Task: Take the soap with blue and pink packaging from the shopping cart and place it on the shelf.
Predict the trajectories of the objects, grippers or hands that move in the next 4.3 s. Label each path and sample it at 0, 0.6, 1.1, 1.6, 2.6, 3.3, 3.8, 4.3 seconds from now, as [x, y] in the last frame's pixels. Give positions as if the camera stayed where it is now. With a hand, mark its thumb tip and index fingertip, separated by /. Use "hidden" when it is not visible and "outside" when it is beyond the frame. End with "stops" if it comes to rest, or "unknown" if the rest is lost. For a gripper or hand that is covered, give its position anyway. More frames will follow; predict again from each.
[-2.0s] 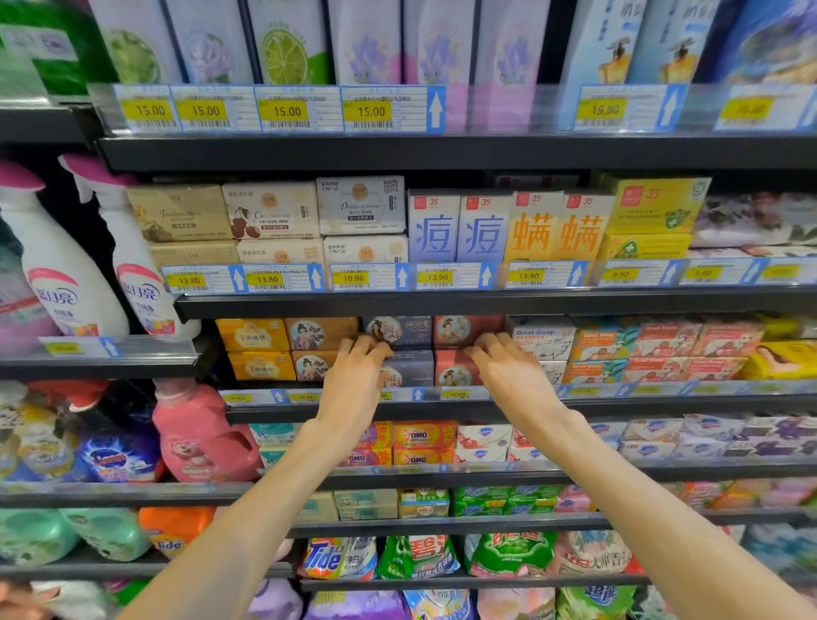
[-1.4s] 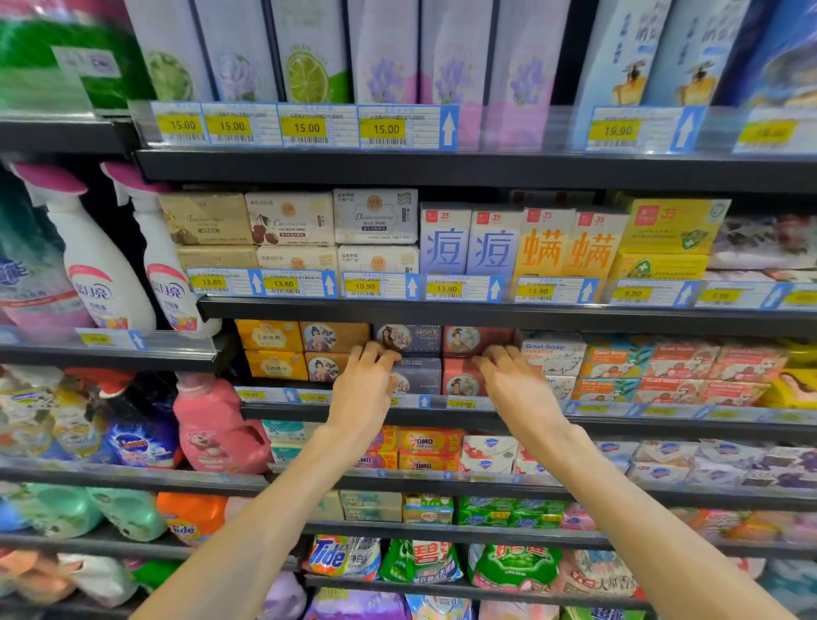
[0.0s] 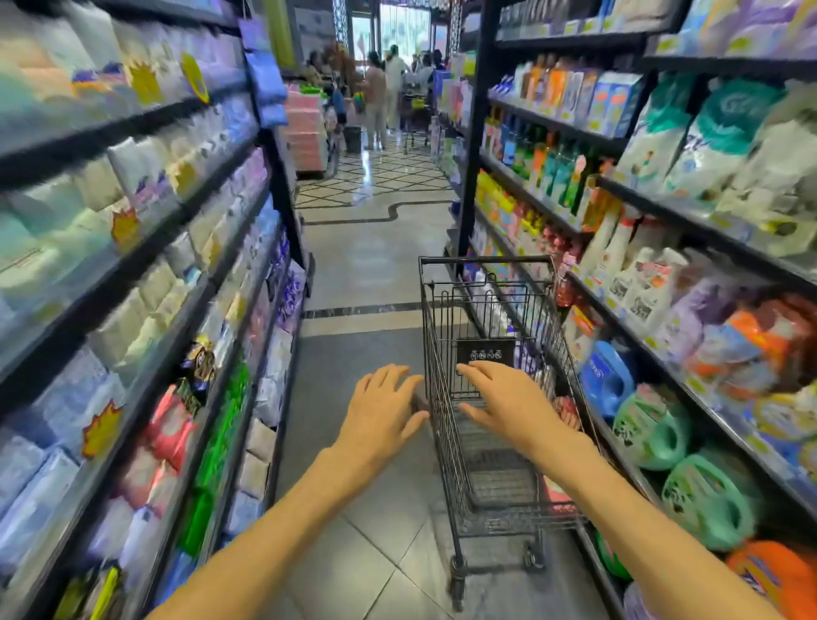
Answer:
blue soap box: hidden [545, 459] [545, 459] [545, 459] [545, 459] [530, 456] [544, 421] [624, 389]
pink soap box: [559, 493] [559, 493] [559, 493] [559, 493] [559, 493] [546, 483] [553, 456] [638, 433]
left hand: [426, 413]/[418, 378] [454, 293]/[453, 274] [530, 302]/[542, 298] [559, 366]/[573, 364] [525, 443]/[549, 448] [510, 438]/[532, 449] [528, 411]/[546, 413] [609, 378]/[634, 377]
right hand: [460, 404]/[460, 359] [474, 297]/[480, 273] [552, 318]/[576, 302] [579, 397]/[606, 396] [560, 507]/[559, 513] [549, 494]/[555, 493] [553, 468]/[565, 465] [623, 441]/[657, 449]

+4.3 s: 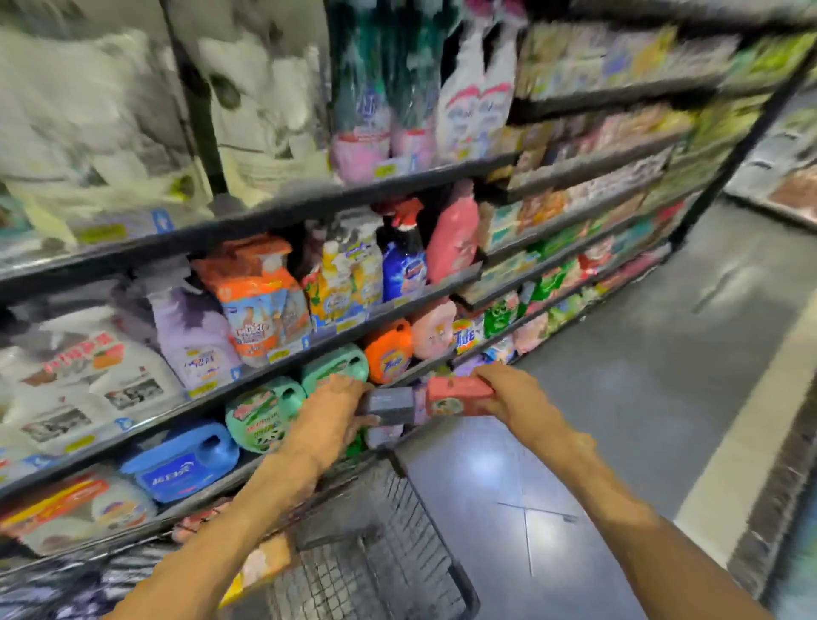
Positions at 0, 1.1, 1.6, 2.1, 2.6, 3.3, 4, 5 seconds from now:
blue soap box: [388, 407] outside [781, 189] [693, 145] [629, 123] [599, 121] stops
pink soap box: [458, 395] outside outside [743, 148] [647, 122] [610, 120] [596, 126] [595, 125]
left hand: [377, 423]/[367, 394] outside/[815, 261] [764, 193]/[773, 182] [680, 151]/[682, 139] [609, 133]/[602, 117] [576, 130]/[571, 112] [567, 139]/[567, 117] [566, 144]/[567, 119]
right hand: [475, 409]/[473, 380] outside outside [754, 154]/[751, 135] [656, 128]/[651, 114] [622, 121]/[617, 104] [610, 123]/[603, 109] [610, 132]/[602, 115]

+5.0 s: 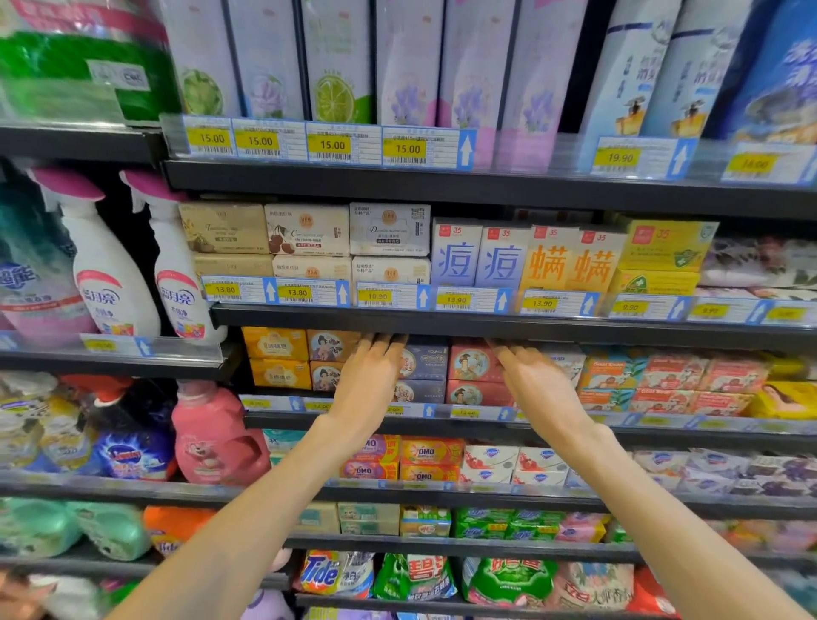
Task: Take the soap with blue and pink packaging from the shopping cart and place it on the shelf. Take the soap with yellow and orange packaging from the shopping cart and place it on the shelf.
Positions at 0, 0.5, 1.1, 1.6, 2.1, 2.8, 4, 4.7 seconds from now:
left hand: [387, 378]/[396, 340] [321, 444]/[314, 407] unknown
right hand: [519, 385]/[499, 349] [380, 444]/[360, 420] outside unknown

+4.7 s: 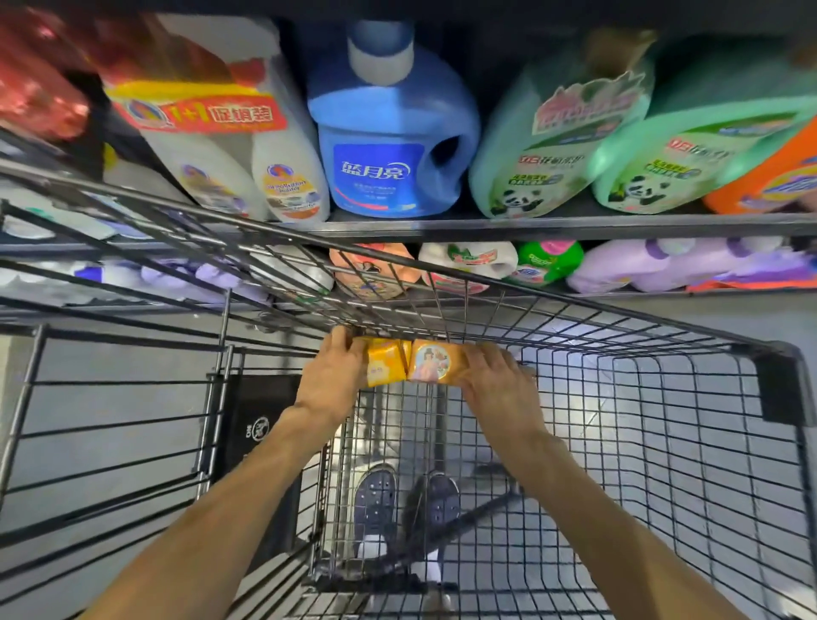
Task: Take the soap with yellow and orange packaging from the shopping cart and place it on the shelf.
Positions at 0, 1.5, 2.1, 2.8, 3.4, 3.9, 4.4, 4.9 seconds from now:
yellow soap box: [380, 362] outside hidden hidden hidden hidden hidden hidden
orange soap box: [438, 362] outside hidden hidden hidden hidden hidden hidden
left hand: [360, 375]/[362, 341] outside unknown

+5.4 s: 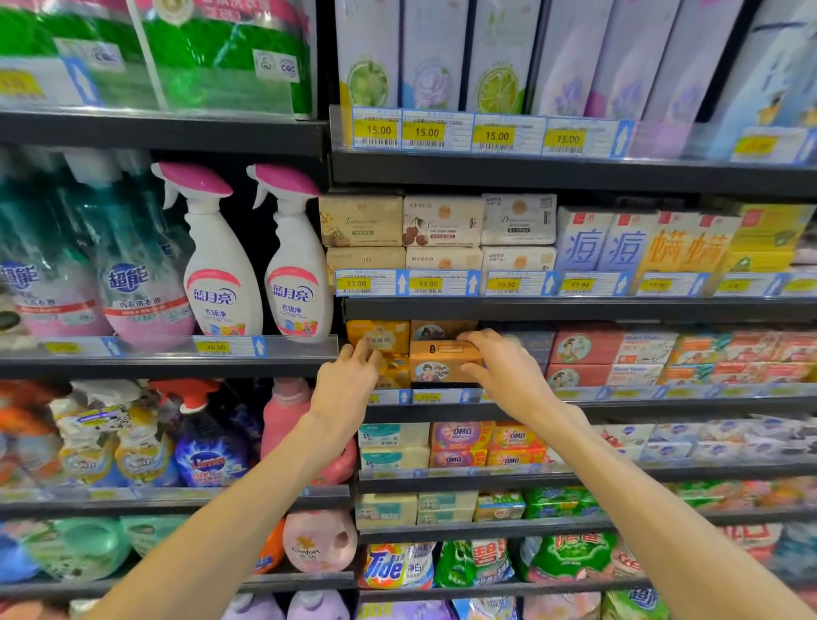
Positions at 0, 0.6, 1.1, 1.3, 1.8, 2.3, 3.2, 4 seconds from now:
left hand: [341, 407]/[360, 375] [340, 410]/[356, 379] [350, 400]/[363, 371] [351, 400]/[364, 369] [354, 420]/[359, 393] outside unknown
right hand: [462, 363]/[459, 334] [457, 369]/[453, 342] [466, 394]/[451, 369] [464, 396]/[452, 369] [391, 405]/[377, 386] outside unknown

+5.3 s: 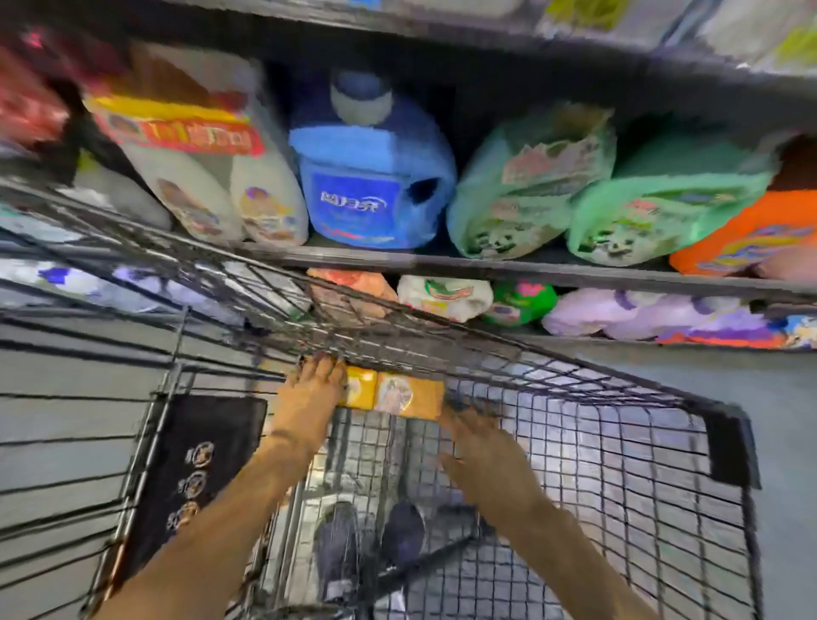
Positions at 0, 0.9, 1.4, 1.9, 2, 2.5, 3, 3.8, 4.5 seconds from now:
yellow soap box: [355, 387] [343, 420] [367, 434] outside hidden hidden hidden hidden hidden
orange soap box: [410, 396] [398, 409] [436, 438] outside hidden hidden hidden hidden hidden
left hand: [331, 390]/[331, 366] [296, 453]/[325, 402] [329, 453]/[344, 423] outside unknown
right hand: [443, 482]/[440, 437] [438, 448]/[412, 387] [455, 458]/[450, 416] unknown

